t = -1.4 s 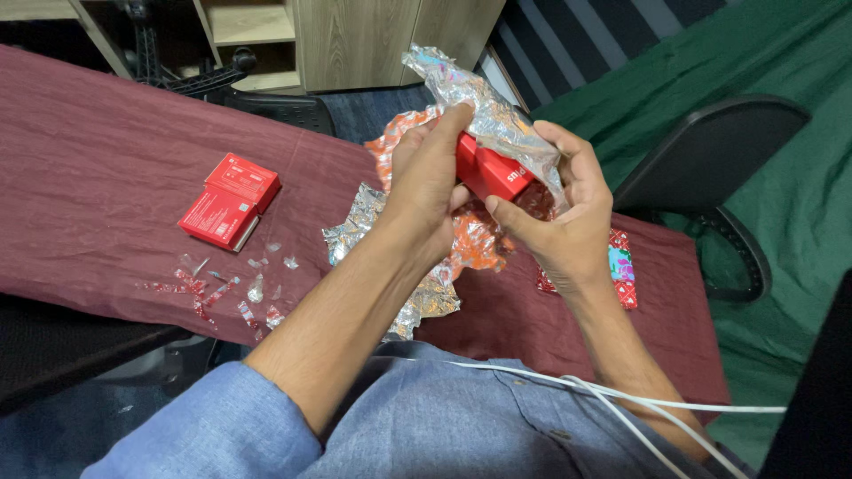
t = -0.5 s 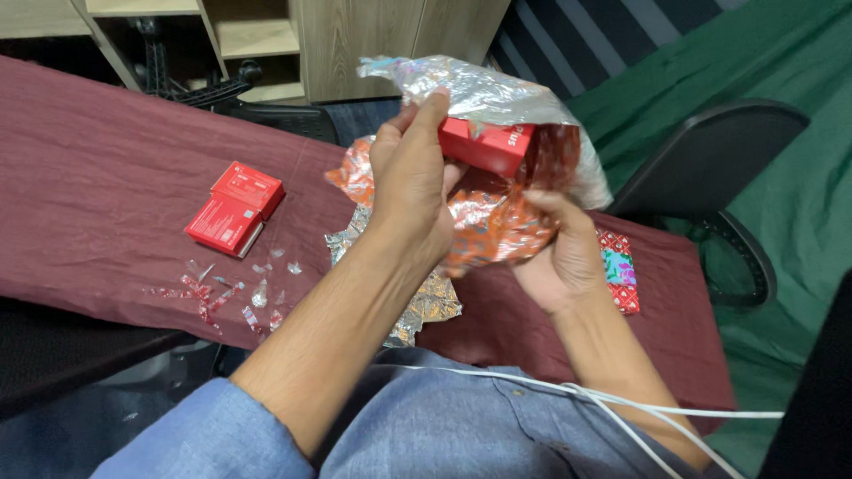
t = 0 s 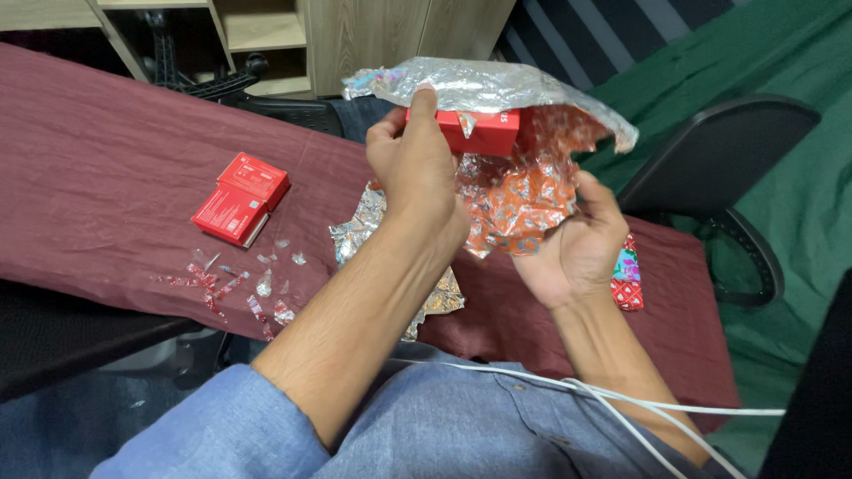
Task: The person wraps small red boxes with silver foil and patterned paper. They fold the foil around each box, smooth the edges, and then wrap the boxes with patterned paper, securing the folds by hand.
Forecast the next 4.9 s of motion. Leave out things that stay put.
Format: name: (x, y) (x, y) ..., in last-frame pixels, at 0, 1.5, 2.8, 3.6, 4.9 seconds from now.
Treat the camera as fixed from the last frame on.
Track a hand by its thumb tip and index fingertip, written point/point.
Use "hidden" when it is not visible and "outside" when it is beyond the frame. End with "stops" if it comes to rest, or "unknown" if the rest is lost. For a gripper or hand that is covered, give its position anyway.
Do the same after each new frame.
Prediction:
small red box: (477, 132) (488, 159) (486, 159) (485, 156) (554, 165)
silver and orange foil wrapping sheet: (513, 144) (502, 147) (477, 166) (471, 172) (536, 173)
left hand: (426, 88)/(414, 105) (421, 142)/(358, 132) (460, 150)/(456, 148) (466, 166)/(457, 161) (547, 191)/(509, 169)
right hand: (583, 167)/(546, 143) (535, 153)/(537, 144) (534, 164)/(507, 148) (489, 202)/(496, 181) (554, 189)/(549, 178)

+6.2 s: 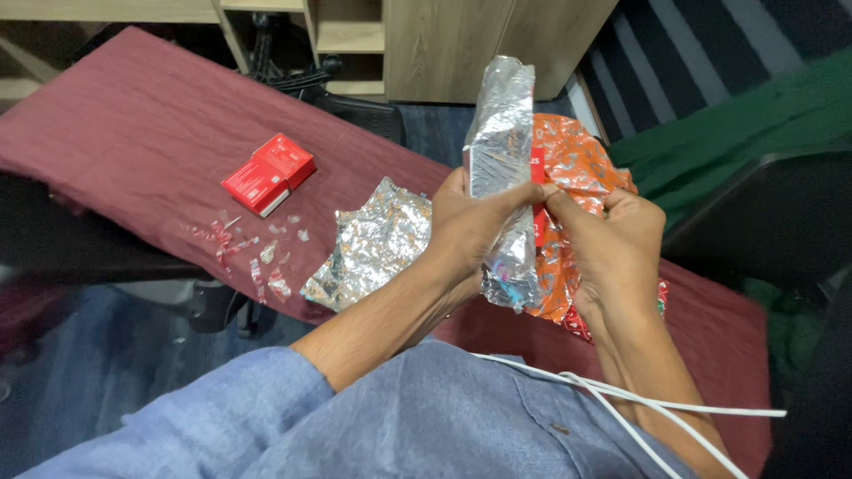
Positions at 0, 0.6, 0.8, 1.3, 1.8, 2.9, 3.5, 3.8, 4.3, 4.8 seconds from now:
silver and orange foil wrapping sheet: (526, 180) (519, 188) (522, 184) (527, 181) (526, 165) (581, 170) (580, 185) (524, 191) (517, 194) (531, 195)
left hand: (543, 188)/(519, 173) (541, 186)/(514, 173) (543, 191)/(513, 175) (547, 190)/(514, 175) (537, 155)/(493, 177) (509, 184)/(509, 200) (492, 170)/(504, 182) (508, 117)/(503, 143) (532, 176)/(513, 201) (539, 159)/(533, 177)
right hand: (548, 188)/(550, 180) (570, 180)/(555, 191) (573, 185)/(554, 191) (571, 190)/(548, 205) (557, 190)/(551, 227) (615, 194)/(590, 187) (620, 189)/(589, 180) (549, 222)/(522, 208) (541, 217)/(516, 210) (546, 228)/(521, 213)

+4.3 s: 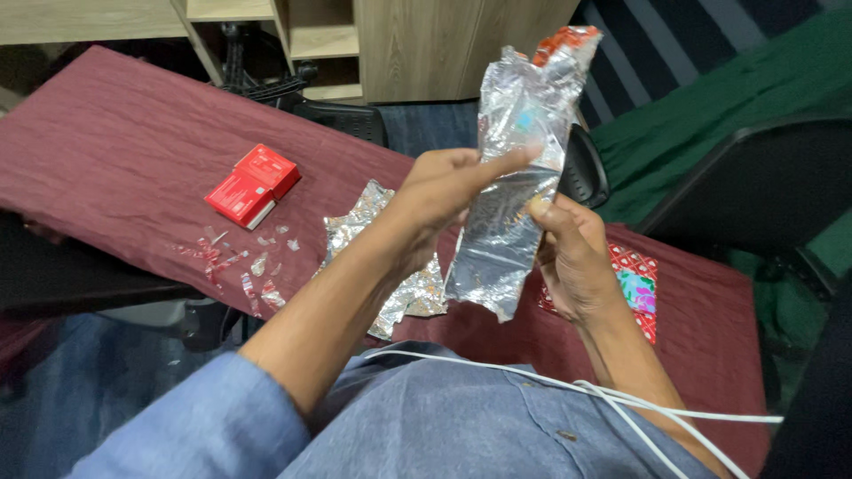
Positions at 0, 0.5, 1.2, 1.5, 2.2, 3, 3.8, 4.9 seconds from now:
silver and orange foil wrapping sheet: (513, 180) (526, 179) (464, 194) (474, 216) (509, 153) (518, 207) (530, 239) (524, 269)
left hand: (526, 160)/(508, 187) (532, 142)/(528, 161) (465, 119)/(490, 169) (501, 160)/(516, 186) (515, 164)/(507, 145) (456, 204)/(497, 115) (520, 251)/(528, 165) (526, 295)/(500, 250)
right hand: (537, 201)/(513, 197) (544, 211)/(518, 199) (534, 233)/(529, 174) (541, 228)/(522, 173) (517, 182)/(522, 140) (550, 211)/(552, 189) (553, 228)/(539, 205) (541, 240)/(524, 230)

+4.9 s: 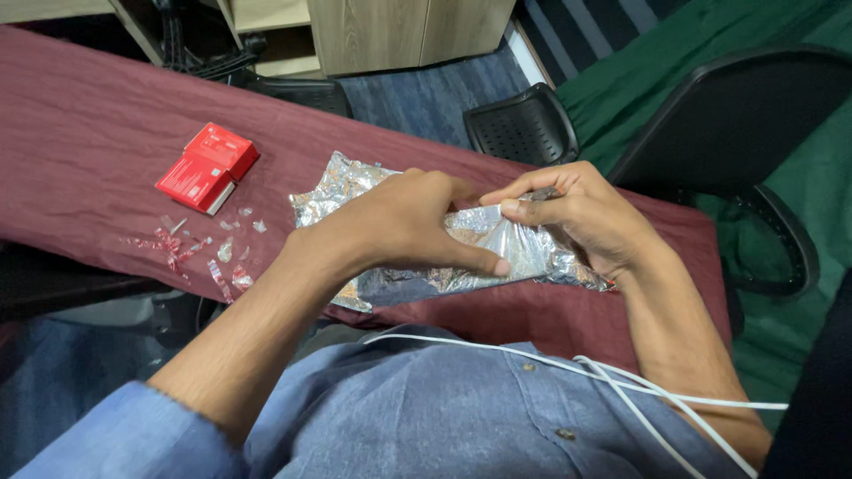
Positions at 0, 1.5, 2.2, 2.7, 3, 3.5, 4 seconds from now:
silver and orange foil wrapping sheet: (493, 246) (474, 252) (496, 218) (497, 222) (500, 215) (491, 217) (475, 164)
left hand: (495, 273)/(467, 229) (496, 213)/(481, 189) (496, 190)/(507, 189) (528, 218)/(507, 187) (513, 182)/(526, 174) (479, 182)/(493, 186) (447, 139)/(457, 138)
right hand: (508, 215)/(491, 206) (510, 200)/(500, 206) (543, 164)/(532, 177) (552, 159)/(544, 169) (552, 157)/(541, 166) (583, 138)/(553, 162) (605, 142)/(588, 145)

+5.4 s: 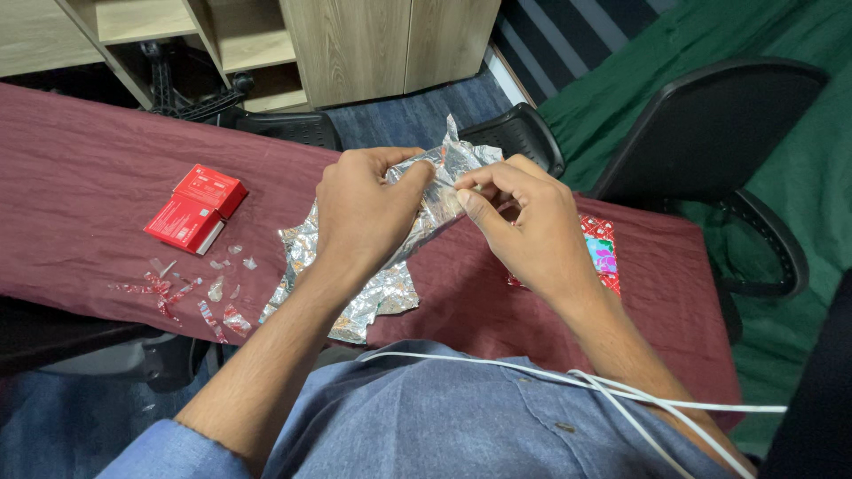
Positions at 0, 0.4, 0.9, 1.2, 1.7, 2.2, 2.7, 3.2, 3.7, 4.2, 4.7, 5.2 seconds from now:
silver and orange foil wrapping sheet: (437, 197) (432, 200) (428, 200) (426, 210) (411, 200) (417, 204) (434, 213) (434, 214) (445, 208) (446, 207) (457, 209) (461, 222)
piece of clear tape: hidden hidden hidden hidden hidden hidden hidden (463, 198) (479, 201) (489, 202) (531, 179) (493, 181)
left hand: (422, 166)/(418, 153) (429, 166)/(423, 153) (426, 164)/(424, 155) (421, 181)/(422, 174) (395, 162)/(397, 163) (407, 166)/(410, 162) (442, 166)/(441, 165) (444, 171)/(445, 171) (457, 162)/(460, 170) (448, 165)/(454, 175) (436, 169)/(442, 172) (461, 179)/(462, 181)
right hand: (466, 196)/(460, 183) (469, 202)/(448, 186) (465, 199)/(448, 185) (458, 208)/(449, 200) (442, 193)/(423, 181) (447, 194)/(440, 173) (465, 187)/(468, 189) (469, 197)/(479, 200) (480, 187)/(496, 194) (499, 193)/(504, 199) (544, 160)/(544, 173) (502, 163)/(501, 170)

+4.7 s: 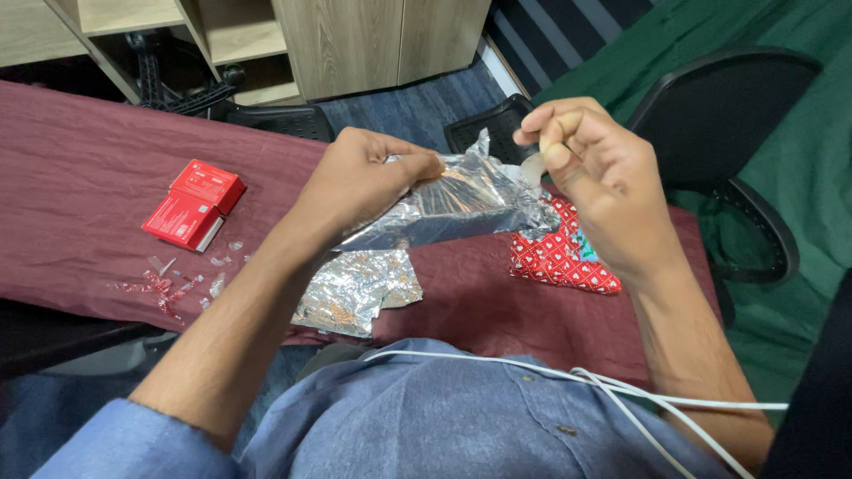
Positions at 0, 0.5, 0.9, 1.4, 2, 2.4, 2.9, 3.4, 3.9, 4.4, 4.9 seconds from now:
silver and orange foil wrapping sheet: (455, 200) (460, 213) (462, 215) (461, 214) (469, 215) (461, 215) (458, 128) (450, 120) (439, 125) (440, 132) (418, 138)
piece of clear tape: (532, 168) (492, 171) (479, 177) (477, 187) hidden hidden hidden hidden hidden hidden hidden
left hand: (433, 160)/(440, 162) (459, 169)/(461, 171) (456, 171)/(459, 172) (454, 177)/(455, 173) (484, 181)/(471, 156) (472, 160)/(471, 174) (481, 181)/(492, 160) (479, 153)/(468, 128) (471, 146)/(450, 128) (480, 142)/(474, 128) (451, 124)/(430, 117)
right hand: (546, 147)/(546, 161) (500, 152)/(501, 159) (488, 169)/(491, 169) (491, 190)/(503, 143) (496, 202)/(485, 154) (500, 202)/(494, 148) (520, 144)/(523, 103) (509, 133)/(502, 106) (490, 145)/(508, 110) (486, 148)/(488, 129) (475, 156)/(474, 142)

